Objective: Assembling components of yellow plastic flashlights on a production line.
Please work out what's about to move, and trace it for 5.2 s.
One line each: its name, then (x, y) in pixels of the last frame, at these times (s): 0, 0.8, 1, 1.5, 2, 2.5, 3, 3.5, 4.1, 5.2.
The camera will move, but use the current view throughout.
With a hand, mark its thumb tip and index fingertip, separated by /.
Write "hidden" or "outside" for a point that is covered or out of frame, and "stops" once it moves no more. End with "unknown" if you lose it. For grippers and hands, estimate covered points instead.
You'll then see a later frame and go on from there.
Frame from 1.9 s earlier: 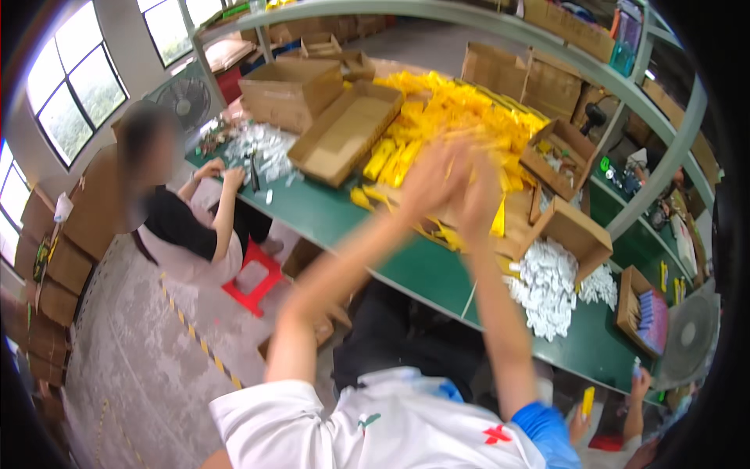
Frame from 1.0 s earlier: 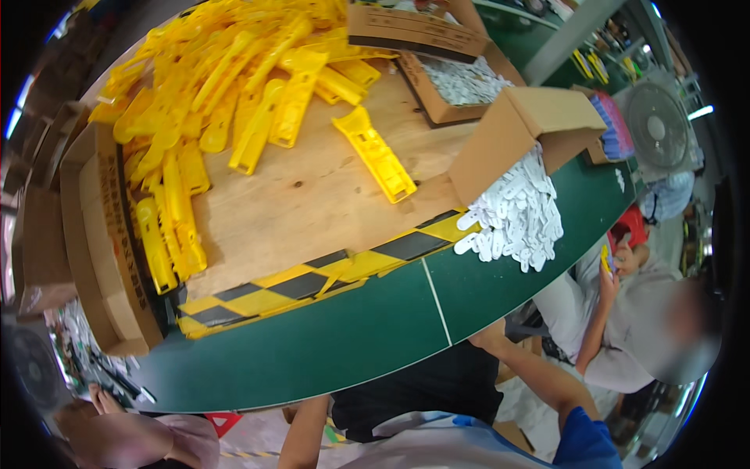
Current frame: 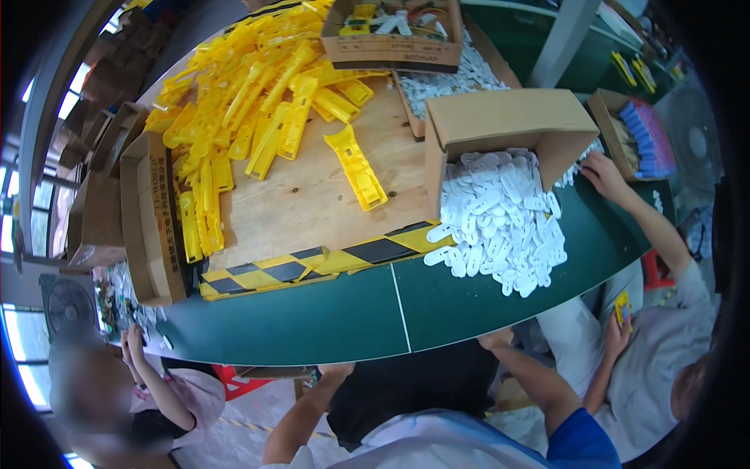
right hand: (469, 329)/(488, 309) (475, 320)/(496, 305) (475, 317)/(499, 302) (470, 315)/(503, 299) (472, 319)/(504, 295) (474, 319)/(506, 293) (475, 320)/(507, 293) (475, 319)/(507, 292) (536, 379)/(480, 351) (451, 357)/(412, 343)

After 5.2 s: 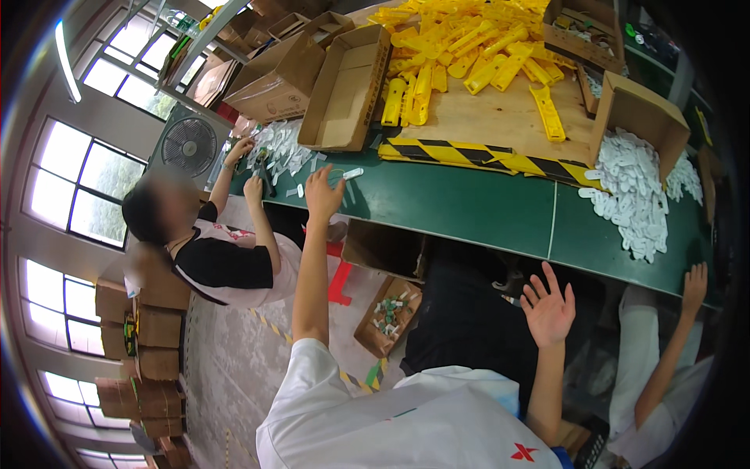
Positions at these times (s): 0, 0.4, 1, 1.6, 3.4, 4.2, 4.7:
green circuit board with wires and battery: (333, 176) (333, 176) (393, 185) (495, 214) (492, 258) (491, 261) (499, 270)
left hand: (337, 179)/(329, 166) (348, 173)/(340, 164) (392, 192)/(379, 170) (476, 223)/(477, 202) (475, 256)/(488, 243) (484, 269)/(487, 251) (490, 259)/(499, 256)
right hand: (572, 284)/(544, 262) (566, 286)/(550, 272) (528, 271)/(529, 251) (495, 276)/(499, 249) (501, 275)/(503, 259) (506, 289)/(517, 284) (546, 278)/(550, 263)

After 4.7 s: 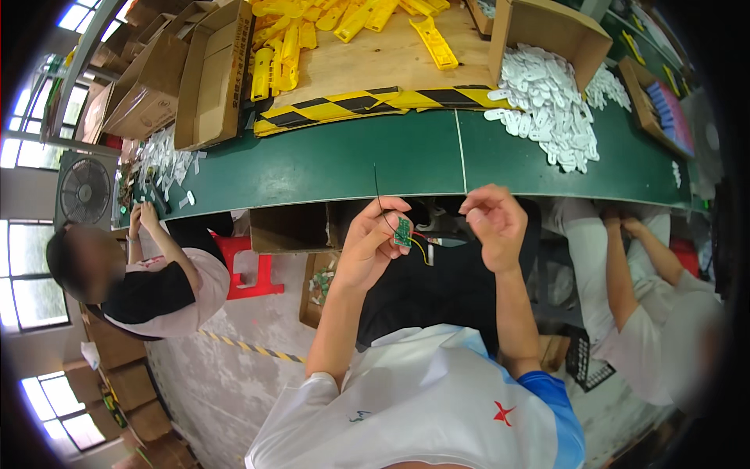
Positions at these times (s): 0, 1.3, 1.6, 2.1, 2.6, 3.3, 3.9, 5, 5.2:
yellow flashlight housing: (435, 43) (435, 43) (435, 43) (429, 44) (445, 89) (434, 202) (435, 209) (432, 210) (425, 210)
green circuit board with wires and battery: (403, 232) (467, 225) (473, 224) (490, 228) (464, 207) (448, 190) (447, 191) (435, 196) (424, 195)
left hand: (394, 215)/(404, 207) (459, 224)/(462, 215) (469, 225)/(468, 218) (426, 49)/(406, 50) (453, 107)/(428, 85) (412, 177)/(451, 179) (423, 189)/(446, 180) (420, 197)/(434, 187) (413, 198)/(426, 190)
right hand: (467, 217)/(467, 199) (472, 233)/(472, 221) (476, 231)/(478, 222) (496, 234)/(504, 227) (471, 216)/(477, 207) (458, 193)/(459, 187) (459, 195)/(461, 191) (448, 200)/(449, 185) (461, 178)/(458, 170)

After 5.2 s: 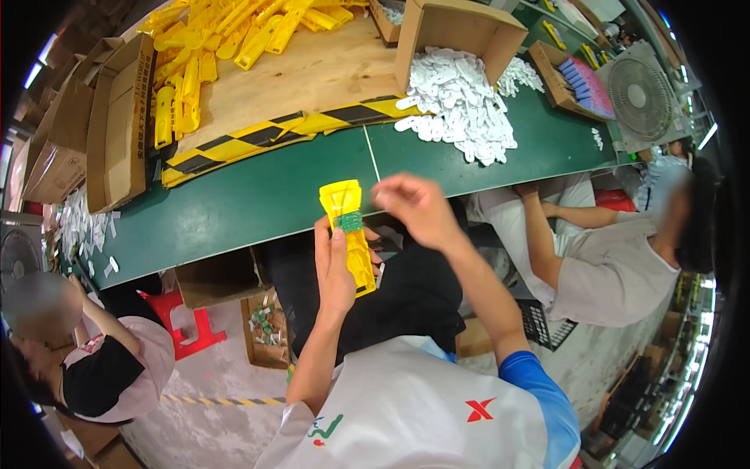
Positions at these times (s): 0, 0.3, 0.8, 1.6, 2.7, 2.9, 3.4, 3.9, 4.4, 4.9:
yellow flashlight housing: (353, 239) (332, 242) (321, 226) (333, 236) (341, 189) (343, 179) (349, 163) (329, 169) (329, 174) (399, 210)
green circuit board with wires and battery: (348, 222) (335, 221) (333, 196) (344, 202) (347, 173) (349, 172) (350, 173) (348, 174) (361, 175) (366, 214)
small white plastic clip: (404, 124) (402, 125) (381, 119) (366, 207) (358, 173) (360, 169) (363, 167) (357, 168) (371, 173) (380, 203)
left hand: (338, 227)/(349, 216) (323, 226)/(339, 215) (326, 202)/(335, 186) (339, 210)/(338, 191) (350, 171)/(346, 164) (351, 170)/(346, 163) (355, 170)/(350, 167) (354, 172)/(350, 166) (354, 187)/(312, 159) (364, 228)/(351, 180)
right hand: (383, 197)/(378, 189) (409, 130)/(408, 119) (389, 119)/(394, 114) (367, 215)/(363, 197) (362, 190)/(359, 161) (364, 185)/(360, 161) (369, 182)/(363, 162) (366, 183)/(361, 160) (368, 211)/(373, 160) (375, 254)/(388, 219)

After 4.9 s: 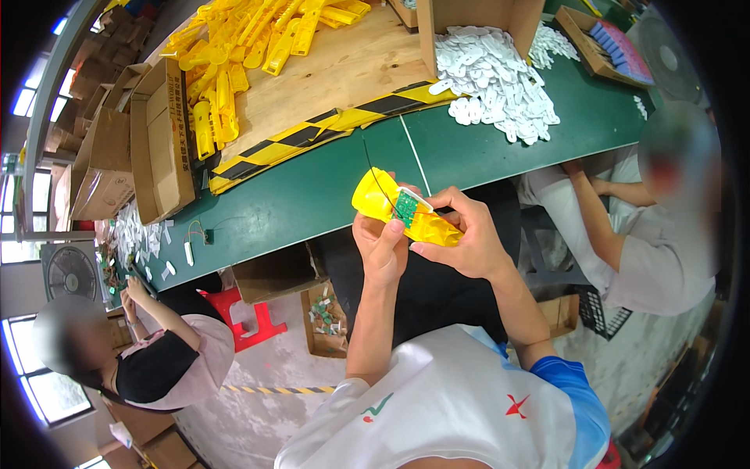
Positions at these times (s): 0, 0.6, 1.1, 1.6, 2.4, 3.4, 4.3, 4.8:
yellow flashlight housing: (409, 212) (406, 211) (592, 93) (580, 89) (626, 177) stops
green circuit board with wires and battery: (405, 208) (409, 206) (592, 92) (579, 84) hidden hidden hidden hidden
green circuit board with wires and battery: (209, 236) (209, 236) (209, 236) (214, 239) (353, 185) (397, 231) (415, 232) (436, 213)
left hand: (402, 223)/(388, 174) (404, 220)/(383, 169) (400, 245)/(405, 238) (194, 258)/(185, 257) (297, 234)/(286, 222) (399, 239)/(394, 229) (406, 234)/(400, 221) (204, 128)/(193, 123)
right hand: (417, 247)/(428, 211) (421, 244)/(432, 208) (590, 105)/(599, 103) (573, 109)/(584, 101) (347, 208)/(353, 175) (423, 199)/(422, 174) (427, 233)/(424, 224) (446, 215)/(445, 207)

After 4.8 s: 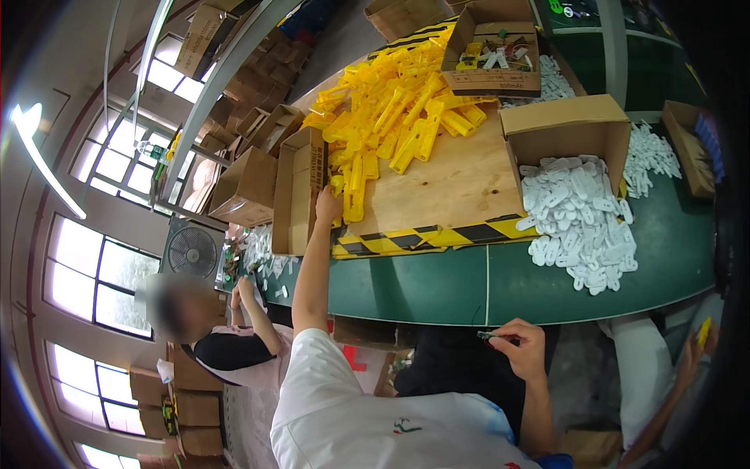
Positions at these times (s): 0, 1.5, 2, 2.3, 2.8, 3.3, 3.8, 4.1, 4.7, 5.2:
green circuit board with wires and battery: (486, 335) (453, 282) (461, 303) (458, 290) (463, 277) (468, 278) (465, 279) (466, 276) stops
yellow flashlight housing: (336, 193) (455, 293) (462, 314) (461, 307) (466, 295) (471, 294) stops
small white plastic clip: hidden (526, 222) (526, 222) (526, 222) (526, 222) (526, 222) (526, 222) (525, 224) (527, 229) (481, 295)
left hand: (340, 194)/(332, 185) (435, 282)/(449, 276) (451, 303)/(456, 299) (448, 296)/(456, 293) (453, 281)/(460, 276) (459, 278)/(466, 276) (468, 279)/(467, 275) (458, 274)/(469, 274) (455, 269)/(467, 271) (461, 271)/(471, 272)
right hand: (493, 340)/(495, 334) (455, 284)/(457, 280) (461, 304)/(467, 299) (471, 294)/(474, 290) (474, 282)/(477, 285) (477, 281)/(480, 284) (480, 281)/(482, 283) (528, 235)/(529, 224) (536, 240)/(528, 231) (487, 297)/(481, 291)

